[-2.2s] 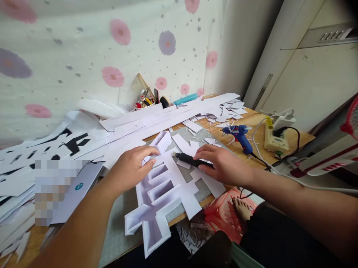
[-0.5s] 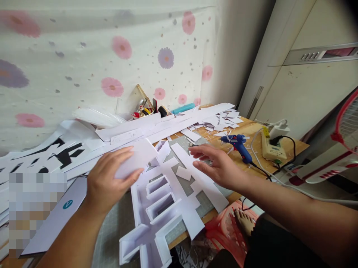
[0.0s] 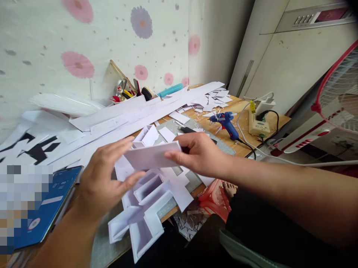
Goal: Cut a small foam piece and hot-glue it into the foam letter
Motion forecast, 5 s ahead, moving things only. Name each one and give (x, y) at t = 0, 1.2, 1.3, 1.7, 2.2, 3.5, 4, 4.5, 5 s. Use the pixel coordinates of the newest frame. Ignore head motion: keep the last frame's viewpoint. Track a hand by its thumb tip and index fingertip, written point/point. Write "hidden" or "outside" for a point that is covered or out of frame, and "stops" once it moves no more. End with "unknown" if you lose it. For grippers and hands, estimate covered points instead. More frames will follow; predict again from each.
black utility knife: (193, 132) (193, 132) (193, 132) (193, 132) (193, 132) (190, 133) (197, 153) (201, 148) (194, 150)
white foam letter with raised walls: (149, 192) (144, 178) (144, 177) (146, 183) (145, 188) stops
white foam strip: (153, 156) (187, 152) (186, 151) (181, 174) (175, 181) (182, 198) (182, 201) (179, 198) (179, 199)
left hand: (141, 167)/(133, 143) (136, 165)/(139, 167) (136, 163)/(138, 166) (141, 168)/(150, 157) (149, 178)/(165, 167) (149, 179)/(167, 176) (147, 182)/(166, 177) (146, 185)/(164, 177) (144, 183)/(163, 177)
right hand: (163, 155)/(178, 159) (201, 148)/(197, 148) (199, 148)/(196, 147) (193, 178)/(183, 173) (196, 195)/(176, 183) (195, 141)/(189, 135) (201, 151)/(185, 143) (187, 160)/(192, 162) (180, 163)/(191, 167)

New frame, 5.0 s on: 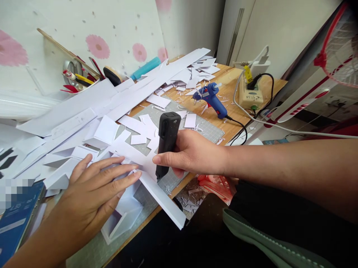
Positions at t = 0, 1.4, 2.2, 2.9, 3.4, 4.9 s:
black utility knife: (167, 143) (168, 124) (167, 127) (167, 127) (167, 127) (185, 111)
white foam strip: (162, 199) (162, 201) (155, 192) (128, 188) (112, 183) (139, 126)
left hand: (115, 191)/(139, 179) (117, 191)/(140, 178) (119, 190)/(141, 177) (53, 211)/(101, 179) (44, 207)/(74, 197) (69, 184)/(58, 152)
right hand: (150, 163)/(166, 165) (141, 138)/(165, 156) (151, 228)/(154, 175) (156, 188)/(134, 157) (141, 186)/(110, 156) (179, 113)/(173, 102)

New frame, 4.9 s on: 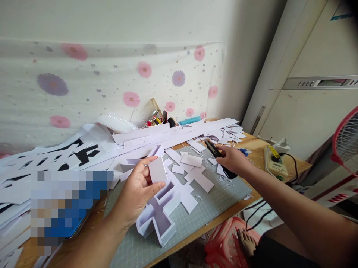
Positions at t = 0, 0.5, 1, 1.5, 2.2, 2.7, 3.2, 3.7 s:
black utility knife: (220, 159) (195, 185) (184, 197) (182, 190) (192, 167) (182, 189) (182, 176) (192, 172)
small white foam piece: (158, 171) (163, 180) (162, 186) (161, 188) (158, 185) (159, 189) (160, 193) (165, 187)
left hand: (167, 180)/(156, 160) (168, 192)/(160, 171) (164, 205)/(160, 175) (164, 208)/(159, 176) (163, 202)/(155, 175) (158, 209)/(159, 177) (160, 223)/(163, 185) (169, 200)/(162, 175)
right hand: (217, 159)/(213, 150) (203, 195)/(197, 189) (195, 204)/(190, 197) (192, 196)/(187, 190) (195, 179)/(195, 175) (192, 200)/(187, 191) (192, 184)/(188, 178) (191, 181)/(193, 177)

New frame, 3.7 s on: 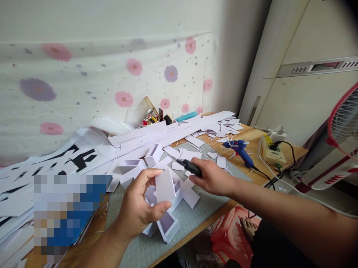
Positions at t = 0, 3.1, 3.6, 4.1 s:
black utility knife: (191, 167) (204, 158) stops
small white foam piece: (165, 185) (204, 176) (202, 175) (200, 174)
blue hot glue gun: (239, 150) (222, 157) (215, 156) (212, 154)
right hand: (192, 176)/(194, 173) (208, 175)/(208, 164) (202, 171)/(208, 164) (201, 167)/(207, 164)

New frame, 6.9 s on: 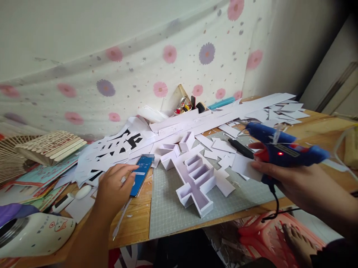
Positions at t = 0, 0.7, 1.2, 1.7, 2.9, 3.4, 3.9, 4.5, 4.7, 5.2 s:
small white foam piece: (246, 167) (253, 164) (230, 148) (232, 152) (221, 140) (213, 164) (208, 146) stops
blue hot glue gun: (282, 150) (288, 141) (309, 153) (317, 158) (303, 176) (311, 146) (290, 160) (266, 177) (263, 180) (263, 181)
left hand: (135, 173)/(140, 170) (248, 163)/(234, 170) (233, 147)/(223, 154) (232, 150)/(222, 157) (223, 141)/(213, 147) (207, 162)/(204, 166) (205, 150)/(200, 155) (209, 151)/(199, 159) stops
right hand: (250, 161)/(249, 150) (272, 156)/(259, 150) (295, 171)/(292, 175) (305, 177)/(305, 180) (307, 195)/(311, 192) (286, 164)/(284, 164) unknown

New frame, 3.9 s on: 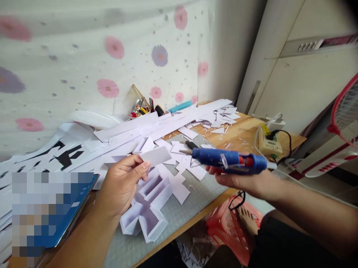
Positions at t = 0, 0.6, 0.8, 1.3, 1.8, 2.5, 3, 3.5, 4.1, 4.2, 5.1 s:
blue hot glue gun: (223, 162) (206, 182) (204, 186) (205, 187) (208, 182) (217, 171) (218, 168) (201, 187) (220, 166) (221, 162) (218, 166)
left hand: (152, 162)/(146, 169) (149, 165)/(141, 175) (148, 165)/(140, 175) (150, 166)/(142, 175) (149, 166)/(141, 177) (149, 166)/(142, 178) stops

